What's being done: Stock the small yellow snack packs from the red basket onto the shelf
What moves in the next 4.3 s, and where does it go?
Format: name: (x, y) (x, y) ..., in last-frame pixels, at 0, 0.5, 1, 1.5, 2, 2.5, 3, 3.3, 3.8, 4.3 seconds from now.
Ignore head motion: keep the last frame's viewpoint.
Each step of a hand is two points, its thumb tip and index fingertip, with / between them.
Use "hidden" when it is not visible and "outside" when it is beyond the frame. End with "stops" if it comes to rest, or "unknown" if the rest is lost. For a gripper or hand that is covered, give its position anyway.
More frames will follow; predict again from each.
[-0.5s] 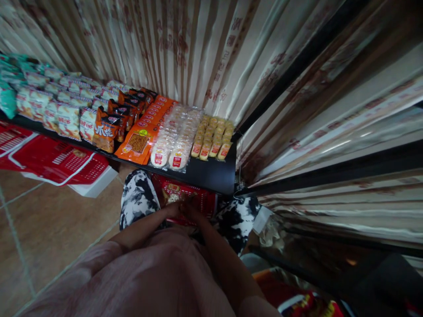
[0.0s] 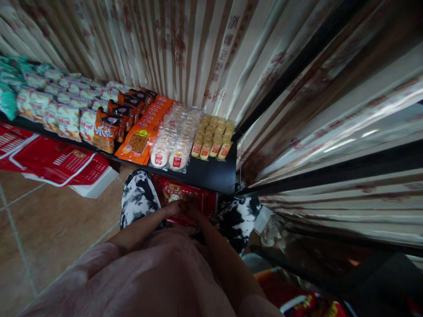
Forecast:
small yellow snack pack: hidden hidden (185, 204) (187, 205) (186, 201) (192, 197) (192, 191) (194, 190) (201, 186) (206, 180)
left hand: (184, 211)/(189, 209) (181, 209)/(188, 205) (182, 210)/(186, 206) (184, 206)/(184, 201) (184, 199)/(184, 197) (186, 201)/(188, 194) (188, 194)/(191, 193) (189, 190)/(194, 192) (195, 187)/(200, 191) (197, 185)/(197, 179)

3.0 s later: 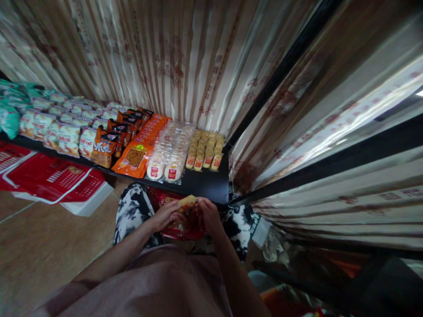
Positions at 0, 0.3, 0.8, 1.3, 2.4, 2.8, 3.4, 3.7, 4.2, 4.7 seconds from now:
small yellow snack pack: (187, 202) (188, 201) (195, 196) (200, 190) (210, 176) (210, 171) (208, 166) stops
left hand: (183, 205)/(186, 204) (184, 202)/(189, 203) (190, 197)/(195, 201) (191, 196)/(192, 190) (203, 186)/(207, 178) (206, 181)/(208, 172) (204, 176)/(207, 170) stops
right hand: (199, 199)/(196, 201) (198, 198)/(197, 198) (195, 199)/(196, 196) (201, 193)/(202, 187) (210, 180)/(214, 173) (210, 175)/(214, 169) (209, 173)/(212, 165) (209, 173)/(211, 165) (209, 178)/(210, 169) (208, 179)/(208, 170)

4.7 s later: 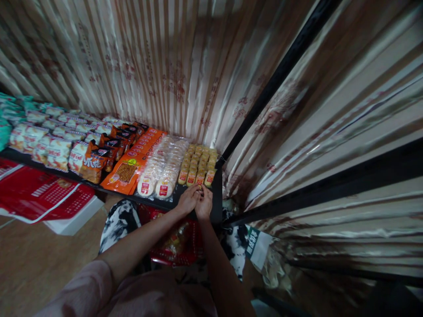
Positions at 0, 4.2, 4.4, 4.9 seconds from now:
left hand: (196, 193)/(201, 189) (174, 231)/(177, 229) (168, 233)/(173, 233) (169, 229)/(171, 233)
right hand: (200, 195)/(201, 185) (172, 234)/(170, 232) stops

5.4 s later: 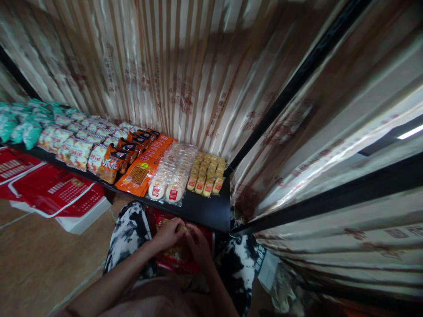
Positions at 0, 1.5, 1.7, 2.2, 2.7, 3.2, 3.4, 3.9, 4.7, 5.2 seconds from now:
small yellow snack pack: (184, 229) (199, 210) (197, 211) (196, 211) (199, 210) (202, 207) (206, 206) (219, 197) (217, 191) (216, 190)
left hand: (183, 230)/(185, 230) (192, 214)/(195, 209) (192, 213)/(193, 203) (192, 211)/(191, 202) (193, 215)/(193, 208) (201, 212)/(197, 209) (204, 211)/(201, 208) (207, 212)/(211, 201) (206, 209)/(213, 197) (206, 208)/(213, 197)
right hand: (187, 232)/(186, 226) (197, 218)/(200, 209) (198, 218)/(200, 208) (200, 216)/(206, 203) (205, 210)/(211, 200) (205, 210)/(211, 204) (206, 210)/(208, 206) (221, 201)/(223, 195) (219, 194)/(222, 189) (217, 194)/(219, 189)

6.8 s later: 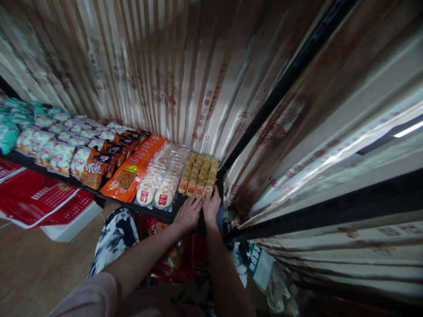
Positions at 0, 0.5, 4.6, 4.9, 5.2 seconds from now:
left hand: (197, 213)/(205, 201) (199, 212)/(204, 201) (166, 245)/(163, 246) (165, 251)/(162, 249) (163, 252)/(166, 246)
right hand: (209, 190)/(214, 185) (209, 195)/(212, 189) (170, 251)/(170, 245) (166, 254)/(165, 249) (167, 257)/(165, 249)

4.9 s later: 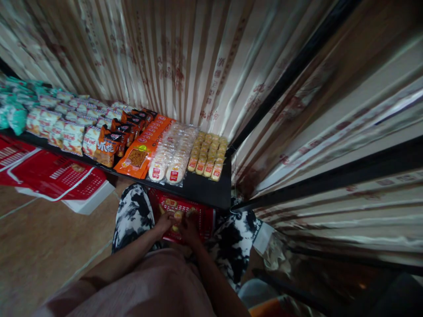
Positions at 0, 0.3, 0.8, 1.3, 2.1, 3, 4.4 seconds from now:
small yellow snack pack: (178, 217) (178, 217) (186, 205) (192, 192) (194, 170) (191, 168) (191, 168)
left hand: (178, 221)/(176, 219) (177, 222)/(178, 217) (181, 210)/(181, 203) (184, 206)/(187, 194) (189, 200)/(196, 186) (194, 194)/(195, 181) (194, 204)/(196, 190)
right hand: (179, 223)/(177, 220) (180, 225)/(178, 219) (186, 213)/(185, 212) (194, 198)/(193, 192) (195, 177)/(195, 175) (195, 176)/(196, 169) (197, 187)/(192, 180)

